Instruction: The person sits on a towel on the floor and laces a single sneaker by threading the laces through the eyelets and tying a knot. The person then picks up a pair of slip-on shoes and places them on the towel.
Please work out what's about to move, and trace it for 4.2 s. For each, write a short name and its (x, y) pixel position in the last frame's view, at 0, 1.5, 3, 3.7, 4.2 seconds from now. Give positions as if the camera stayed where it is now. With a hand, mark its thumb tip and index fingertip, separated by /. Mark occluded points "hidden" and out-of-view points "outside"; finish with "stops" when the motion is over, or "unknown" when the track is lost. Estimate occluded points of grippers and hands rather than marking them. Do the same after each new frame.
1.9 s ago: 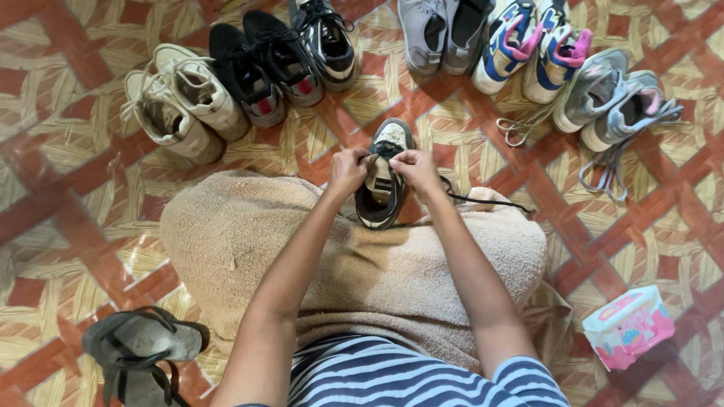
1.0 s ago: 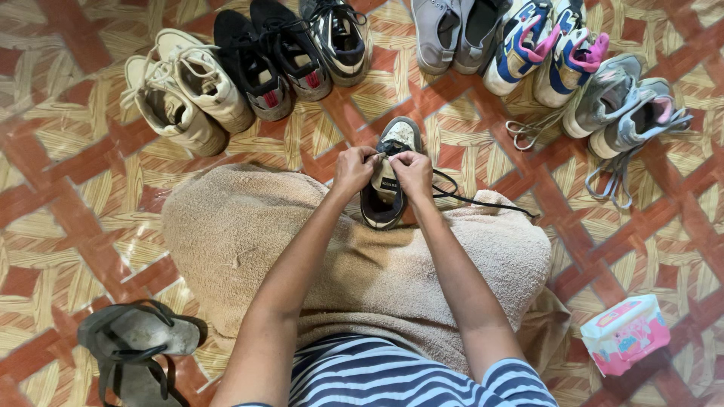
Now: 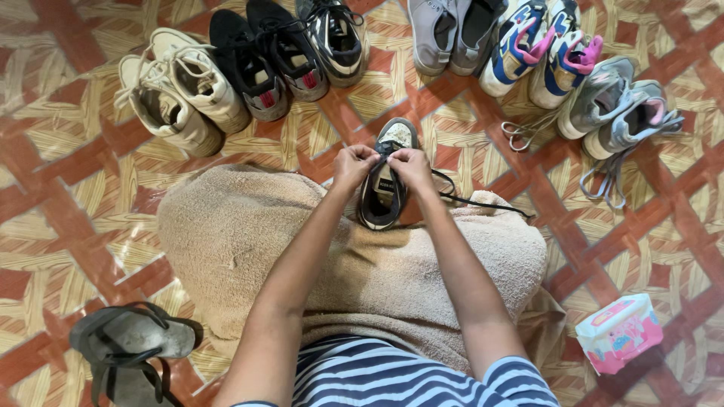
black shoelace: (389, 153) (371, 157) (354, 162) (377, 157) (387, 159)
left hand: (377, 158)/(375, 157) (299, 113)/(300, 126) (126, 120)/(111, 117) (364, 156)/(365, 155) (387, 168)/(385, 166)
right hand: (388, 159)/(389, 160) (377, 172)/(383, 162) (395, 170)/(400, 166) (404, 172)/(404, 167) (408, 175)/(407, 169)

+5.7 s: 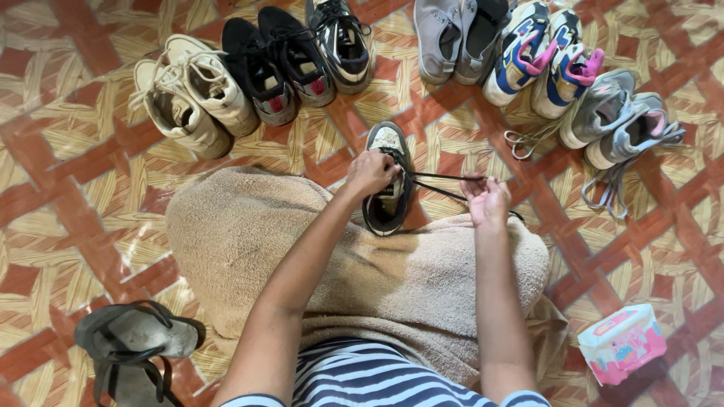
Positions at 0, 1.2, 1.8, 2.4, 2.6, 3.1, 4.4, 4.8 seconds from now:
left hand: (399, 170)/(391, 167) (399, 162)/(391, 162) (392, 187)/(381, 164) (381, 183)/(374, 176) stops
right hand: (491, 177)/(489, 175) (489, 215)/(501, 215) (420, 173)/(417, 174) (416, 171)/(417, 172) (414, 170)/(415, 173) (440, 175)/(440, 181) (629, 190)/(632, 182) (521, 172)/(520, 166)

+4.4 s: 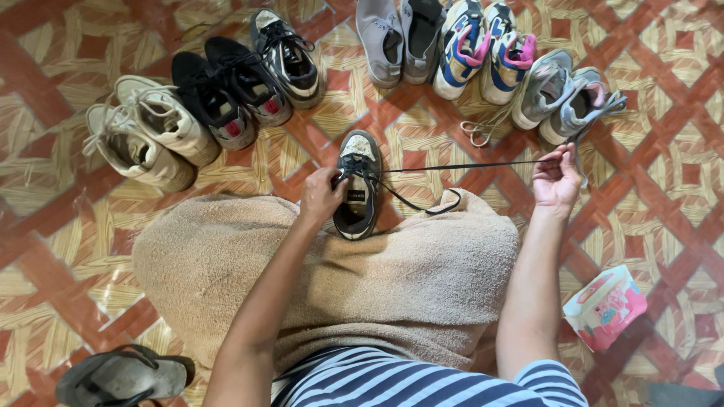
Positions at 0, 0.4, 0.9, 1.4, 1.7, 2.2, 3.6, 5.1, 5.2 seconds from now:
black shoelace: (379, 173) (378, 181) (356, 168) (355, 168) (353, 168) (352, 172) (357, 167) (363, 165) (366, 168)
left hand: (346, 181)/(338, 174) (342, 178)/(339, 173) (336, 182)/(336, 174) (335, 174)/(339, 172) (330, 171)/(331, 173) (238, 159)/(246, 158) (343, 165)/(347, 162) (371, 183)/(366, 179) (371, 182)/(364, 178)
right hand: (572, 152)/(574, 145) (473, 151)/(470, 146) (351, 177)/(355, 178) (348, 177)/(352, 177) (349, 177)/(351, 176) (382, 163)/(378, 162) (376, 185)/(376, 179) (377, 181)/(376, 179) (383, 180)/(382, 180)

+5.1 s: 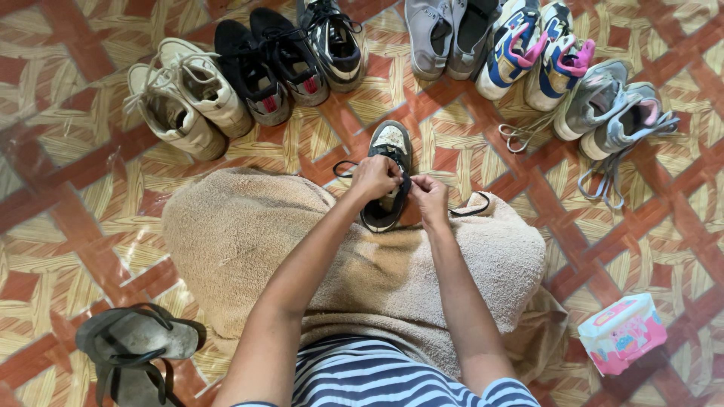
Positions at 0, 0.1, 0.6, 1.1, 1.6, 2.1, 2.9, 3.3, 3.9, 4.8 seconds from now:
black shoelace: (396, 162) (398, 166) (412, 186) (423, 193) (407, 182) (394, 167) (415, 176) (419, 179) (417, 182) (384, 165)
left hand: (402, 181)/(397, 177) (402, 181)/(395, 176) (400, 180)/(389, 181) (399, 170)/(387, 166) (388, 194)/(374, 175) (378, 183)/(369, 177) (378, 185)/(368, 180) (378, 186)/(369, 180) (378, 181)/(375, 171) (367, 180)/(368, 171)
right hand: (408, 180)/(407, 178) (414, 180)/(413, 179) (491, 191)/(489, 190) (555, 217)/(558, 217) (441, 191)/(445, 183) (406, 172)/(407, 177) (537, 155)/(532, 166) (604, 156)/(590, 167) (545, 153)/(548, 146) (374, 181)/(380, 176)

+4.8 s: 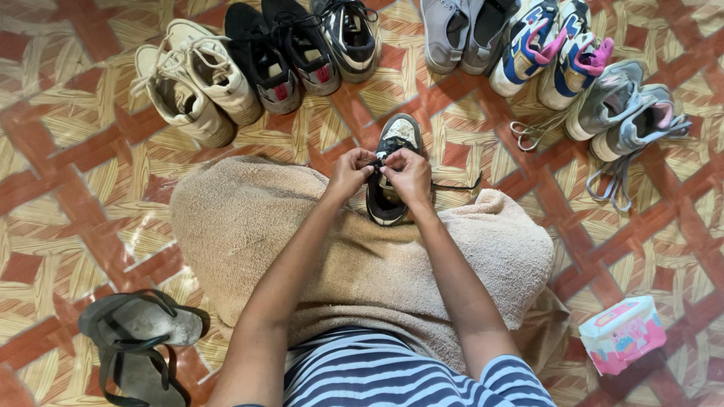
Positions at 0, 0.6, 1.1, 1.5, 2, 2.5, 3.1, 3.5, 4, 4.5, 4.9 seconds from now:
black shoelace: (391, 153) (388, 161) (385, 164) (390, 165) (398, 164) (393, 157) (392, 158) (393, 159) (397, 164) (403, 167) (401, 157)
left hand: (374, 167)/(376, 158) (340, 148)/(348, 151) (260, 133)/(273, 134) (225, 107)/(236, 113) (355, 166)/(363, 156) (371, 171)/(372, 163) (374, 170)/(375, 168) (364, 171)/(363, 176) (352, 153)/(346, 168) (371, 130)/(373, 148) (354, 134)/(334, 124)
right hand: (382, 168)/(388, 163) (405, 163)/(405, 155) (406, 158)/(404, 150) (415, 188)/(417, 187) (427, 186)/(426, 187) (395, 176)/(395, 171) (388, 181)/(393, 179) (405, 167)/(407, 160) (417, 183)/(418, 188) (464, 147)/(452, 155) (439, 121)/(453, 105)

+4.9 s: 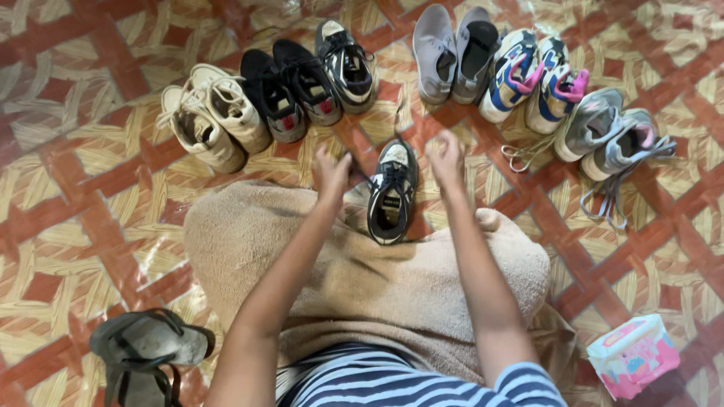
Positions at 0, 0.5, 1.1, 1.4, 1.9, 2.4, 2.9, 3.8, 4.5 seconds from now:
left hand: (350, 156)/(332, 147) (385, 178)/(386, 182) (394, 178)/(390, 179) (392, 189)/(387, 187) (394, 189)/(388, 189) (393, 187)/(386, 189) (394, 186)/(386, 189) (350, 183)/(346, 187) (401, 161)/(392, 162)
right hand: (427, 144)/(440, 129) (404, 184)/(401, 187) (392, 195)/(394, 188) (397, 190)/(395, 182) (409, 194)/(406, 191) (443, 189)/(437, 194) (404, 203)/(407, 188) (420, 195)/(418, 197) (392, 180)/(392, 188)

